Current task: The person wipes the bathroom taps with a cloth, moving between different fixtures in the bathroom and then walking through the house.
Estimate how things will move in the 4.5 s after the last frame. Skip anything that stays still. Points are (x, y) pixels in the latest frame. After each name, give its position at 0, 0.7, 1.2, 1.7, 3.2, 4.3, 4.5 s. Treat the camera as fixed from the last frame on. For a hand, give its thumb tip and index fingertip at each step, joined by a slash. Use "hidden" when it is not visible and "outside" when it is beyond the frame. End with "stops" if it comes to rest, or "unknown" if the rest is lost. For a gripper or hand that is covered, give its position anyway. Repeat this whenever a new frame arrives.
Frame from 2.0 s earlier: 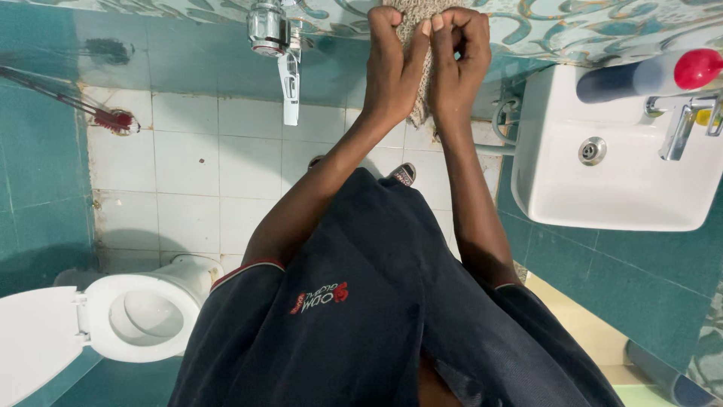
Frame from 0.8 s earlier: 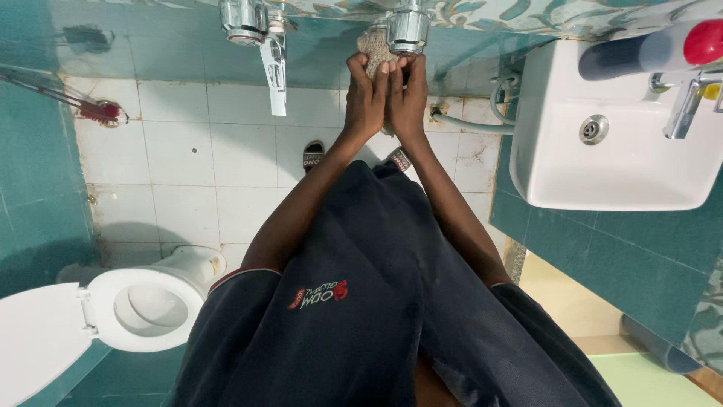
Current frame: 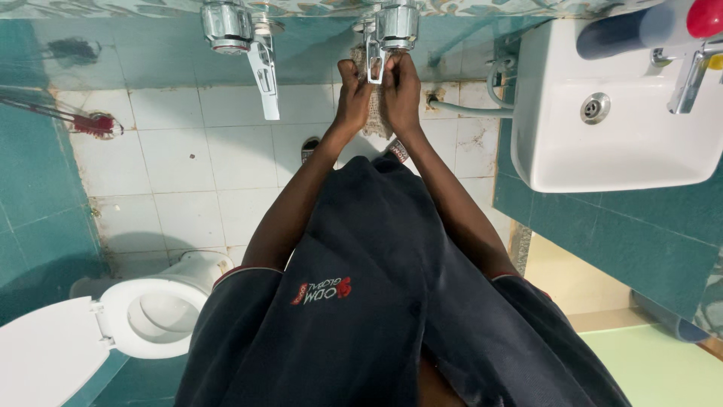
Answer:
beige knitted cloth: (375, 99) (332, 124) (287, 108) (259, 70) (236, 190) outside outside
left hand: (374, 71)/(357, 71) (337, 129)/(317, 123) (264, 42)/(255, 36) (260, 83)/(258, 81) (228, 185)/(215, 197) outside outside
right hand: (388, 67)/(389, 67) (342, 124)/(346, 122) (275, 39)/(281, 41) (268, 84)/(274, 82) (234, 174)/(237, 171) outside outside

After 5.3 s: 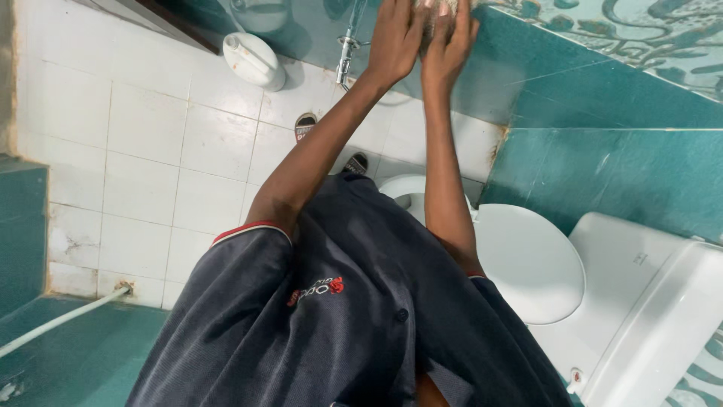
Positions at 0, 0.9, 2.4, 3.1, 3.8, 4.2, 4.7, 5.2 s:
beige knitted cloth: (436, 14) (413, 25) (365, 109) (347, 56) (343, 96) (348, 148) (329, 139) (277, 181)
left hand: (431, 4)/outside (402, 40)/(400, 11) (354, 111)/(351, 91) (346, 57)/(340, 51) (349, 102)/(347, 106) (351, 146)/(326, 142) (344, 151)/(315, 122) (271, 191)/(221, 170)
right hand: (444, 16)/outside (413, 56)/(433, 33) (364, 113)/(372, 94) (349, 59)/(353, 41) (343, 102)/(341, 84) (364, 158)/(360, 133) (348, 138)/(337, 96) (305, 176)/(291, 138)

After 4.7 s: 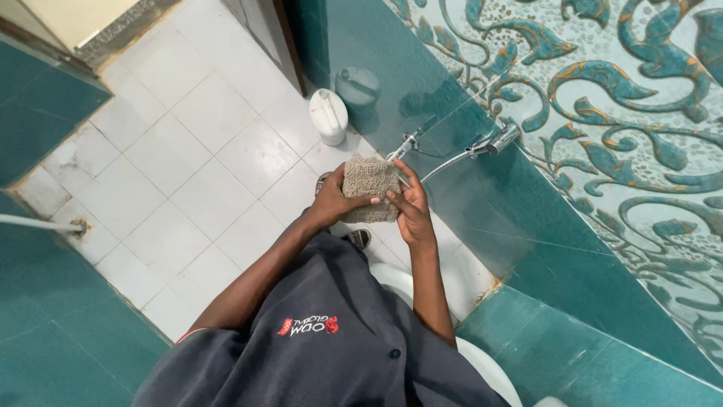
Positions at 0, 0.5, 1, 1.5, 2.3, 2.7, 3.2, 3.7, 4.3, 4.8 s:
beige knitted cloth: (369, 188) (311, 193) (189, 227) (117, 227) (30, 93) outside outside outside outside outside
left hand: (376, 203)/(365, 171) (304, 196)/(275, 159) (189, 246)/(172, 208) (134, 251)/(96, 222) (43, 118)/(15, 111) outside outside outside outside outside
right hand: (386, 194)/(394, 162) (336, 202)/(343, 169) (208, 235)/(207, 211) (128, 231)/(115, 206) (28, 79)/(18, 65) outside outside outside outside outside

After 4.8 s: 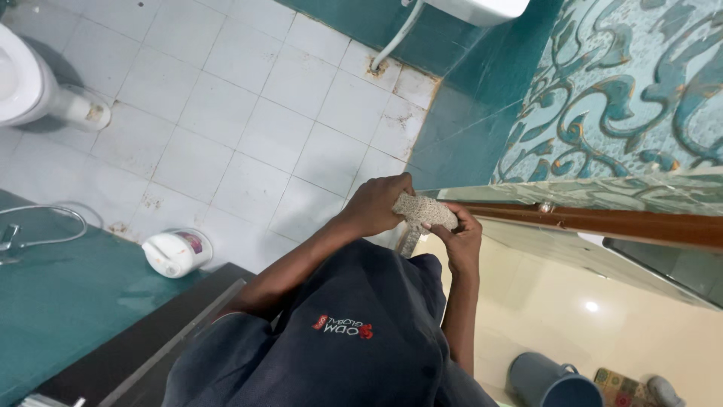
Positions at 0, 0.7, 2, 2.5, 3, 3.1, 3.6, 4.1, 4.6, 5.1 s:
beige knitted cloth: (425, 213) (523, 283) outside outside outside outside outside outside outside outside
left hand: (408, 215)/(408, 193) (510, 298)/(511, 282) outside outside outside outside outside outside outside outside
right hand: (431, 226)/(439, 204) (521, 284)/(521, 263) outside outside outside outside outside outside outside outside

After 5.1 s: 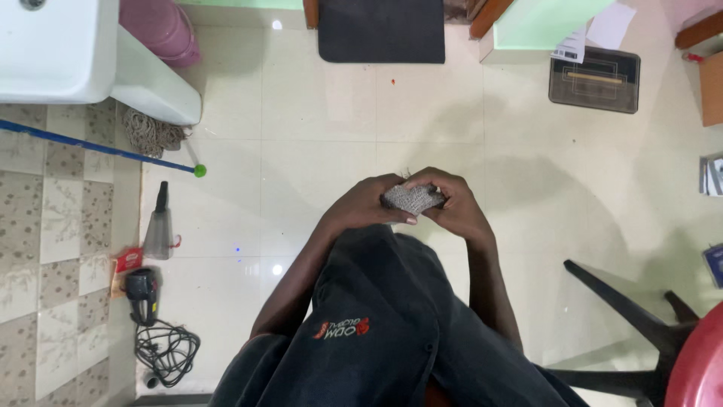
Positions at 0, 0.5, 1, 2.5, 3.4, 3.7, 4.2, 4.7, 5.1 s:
beige knitted cloth: (412, 199) (411, 44) outside outside outside outside outside outside outside
left hand: (414, 222)/(408, 193) (417, 63)/(411, 45) outside outside outside outside outside outside outside
right hand: (413, 209)/(406, 188) (417, 65)/(427, 14) outside outside outside outside outside outside outside

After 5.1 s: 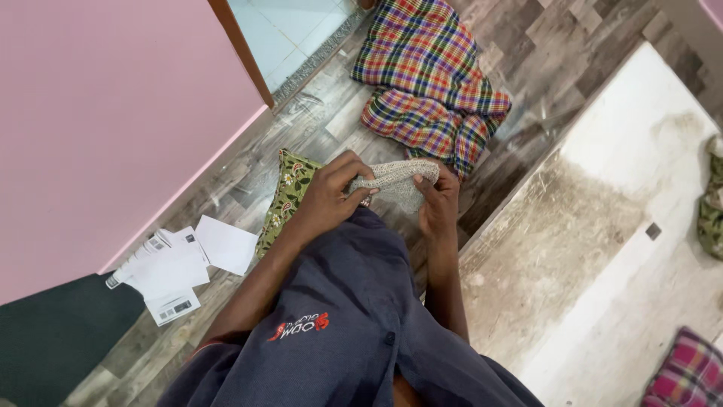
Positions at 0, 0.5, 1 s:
beige knitted cloth: (398, 182) outside outside
left hand: (376, 194)/(369, 180) outside outside
right hand: (420, 175)/(419, 166) outside outside

